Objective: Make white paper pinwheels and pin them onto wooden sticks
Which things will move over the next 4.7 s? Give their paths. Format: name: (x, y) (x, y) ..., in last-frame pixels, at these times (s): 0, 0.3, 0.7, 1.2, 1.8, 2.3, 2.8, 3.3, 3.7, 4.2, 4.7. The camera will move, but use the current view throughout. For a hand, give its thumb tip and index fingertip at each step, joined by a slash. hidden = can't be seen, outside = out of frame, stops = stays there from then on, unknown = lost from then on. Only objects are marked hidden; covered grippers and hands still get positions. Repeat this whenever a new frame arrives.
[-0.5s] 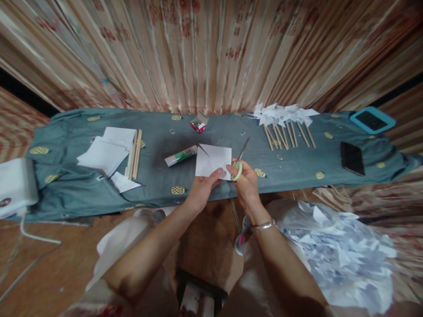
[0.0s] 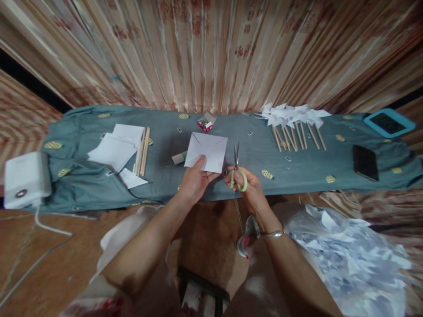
green-handled scissors: (237, 169) (224, 188) stops
right hand: (233, 172)/(228, 170) (227, 196)/(217, 191) (224, 198)/(216, 193) (223, 199)/(216, 193) (221, 200)/(217, 193) stops

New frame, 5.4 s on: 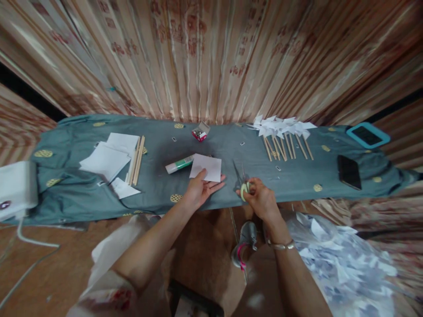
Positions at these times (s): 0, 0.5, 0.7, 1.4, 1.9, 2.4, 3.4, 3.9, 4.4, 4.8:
green-handled scissors: (241, 182) (246, 168) stops
green and white glue stick: (180, 164) (180, 164) (180, 164) (180, 164) (183, 164) (214, 174) (236, 166) (230, 163) (228, 161) (225, 161)
white glue stick cap: (171, 168) (171, 168) (171, 168) (171, 168) (171, 169) (197, 178) (178, 165) stops
left hand: (207, 169)/(213, 167) (229, 190)/(233, 195) (215, 187)/(221, 183) (207, 189)/(210, 182) (174, 171)/(175, 163) (205, 179)/(206, 176) (213, 192)/(217, 181) stops
right hand: (240, 189)/(246, 183) (247, 175)/(250, 168) (249, 173)/(248, 169) (220, 163)/(226, 155) (223, 163)/(226, 154) (208, 174)/(208, 172) (224, 166)/(228, 168) (217, 167)/(223, 170) (215, 166)/(222, 168) (211, 166)/(219, 168)

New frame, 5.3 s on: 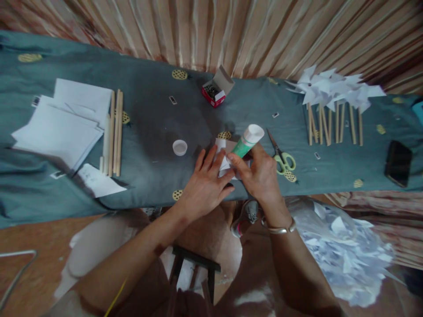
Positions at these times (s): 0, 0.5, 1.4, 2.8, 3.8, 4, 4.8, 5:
green and white glue stick: (245, 144) (243, 147) (250, 152) (254, 144) (247, 146) (247, 147) (254, 149) (254, 147)
right hand: (229, 153)/(238, 153) (229, 158)/(237, 157) (233, 162)/(241, 159) (235, 155)/(244, 154) (229, 157)/(238, 156) (229, 159)/(238, 158) (235, 160)/(243, 159) (236, 159)/(244, 157)

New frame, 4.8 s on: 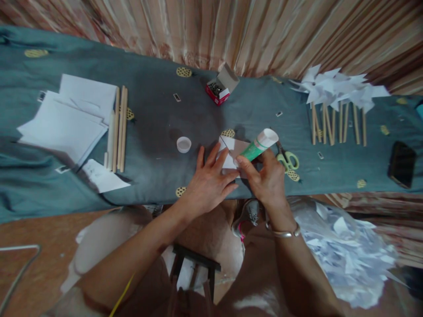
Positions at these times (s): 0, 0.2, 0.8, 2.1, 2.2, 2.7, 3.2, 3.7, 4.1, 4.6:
green and white glue stick: (257, 147) (258, 145) (257, 141) (261, 145) (275, 145) (281, 150) (262, 157) (251, 161) (237, 158) (236, 160)
white glue stick cap: (184, 144) (184, 144) (184, 144) (184, 144) (184, 144) (184, 144) (195, 152) (207, 162) (204, 161) (207, 166)
right hand: (239, 158)/(246, 157) (239, 157)/(247, 155) (238, 151)/(246, 151) (245, 154)/(253, 155) (256, 150)/(263, 153) (291, 145)/(280, 148) (269, 154)/(259, 157) (254, 163)/(249, 157) (243, 160)/(241, 157) (236, 164)/(236, 162)

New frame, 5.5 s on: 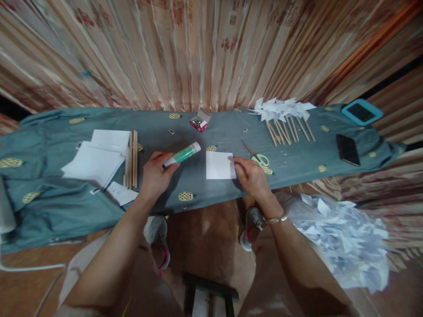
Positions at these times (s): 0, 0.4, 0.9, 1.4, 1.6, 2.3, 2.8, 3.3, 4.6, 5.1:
white paper square with diagonal cuts: (221, 166) (218, 166) (218, 164) (223, 176) (222, 175) (222, 175) (222, 176) (222, 175) (219, 175) (218, 175)
left hand: (178, 162)/(175, 156) (215, 186)/(216, 176) (220, 179)/(220, 179) (223, 193)/(224, 191) (223, 193)/(225, 188) (223, 191)/(224, 191) (223, 190)/(224, 190) (223, 191)/(224, 190) (210, 181)/(213, 180) (220, 191)/(220, 189)
right hand: (238, 166)/(231, 160) (234, 176)/(224, 167) (234, 179)/(226, 169) (228, 187)/(227, 187) (227, 185)/(226, 185) (228, 187)/(229, 187) (227, 187)/(228, 187) (231, 185)/(224, 181) (234, 190)/(228, 180) (232, 191)/(227, 180)

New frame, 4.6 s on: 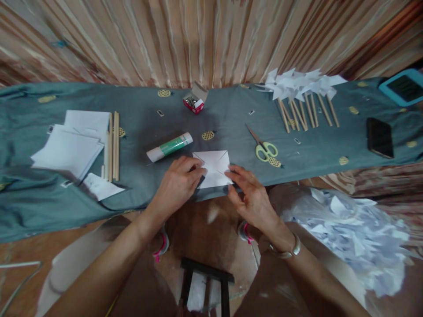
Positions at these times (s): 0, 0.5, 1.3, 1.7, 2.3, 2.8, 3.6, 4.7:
white paper square with diagonal cuts: (213, 169) (212, 169) (217, 171) (216, 170) (217, 170) (216, 170) (224, 167) (224, 180)
left hand: (203, 175)/(207, 173) (214, 187)/(215, 185) (215, 193)/(217, 189) (215, 193)/(219, 192) (216, 193)/(219, 193) (215, 193)/(218, 192) (214, 190)/(217, 190) (211, 184)/(210, 174)
right hand: (231, 186)/(224, 175) (229, 188)/(223, 174) (224, 182)/(221, 182) (223, 181)/(220, 182) (222, 181)/(221, 179) (222, 182)/(216, 178) (238, 181)/(223, 172) (247, 177)/(242, 161)

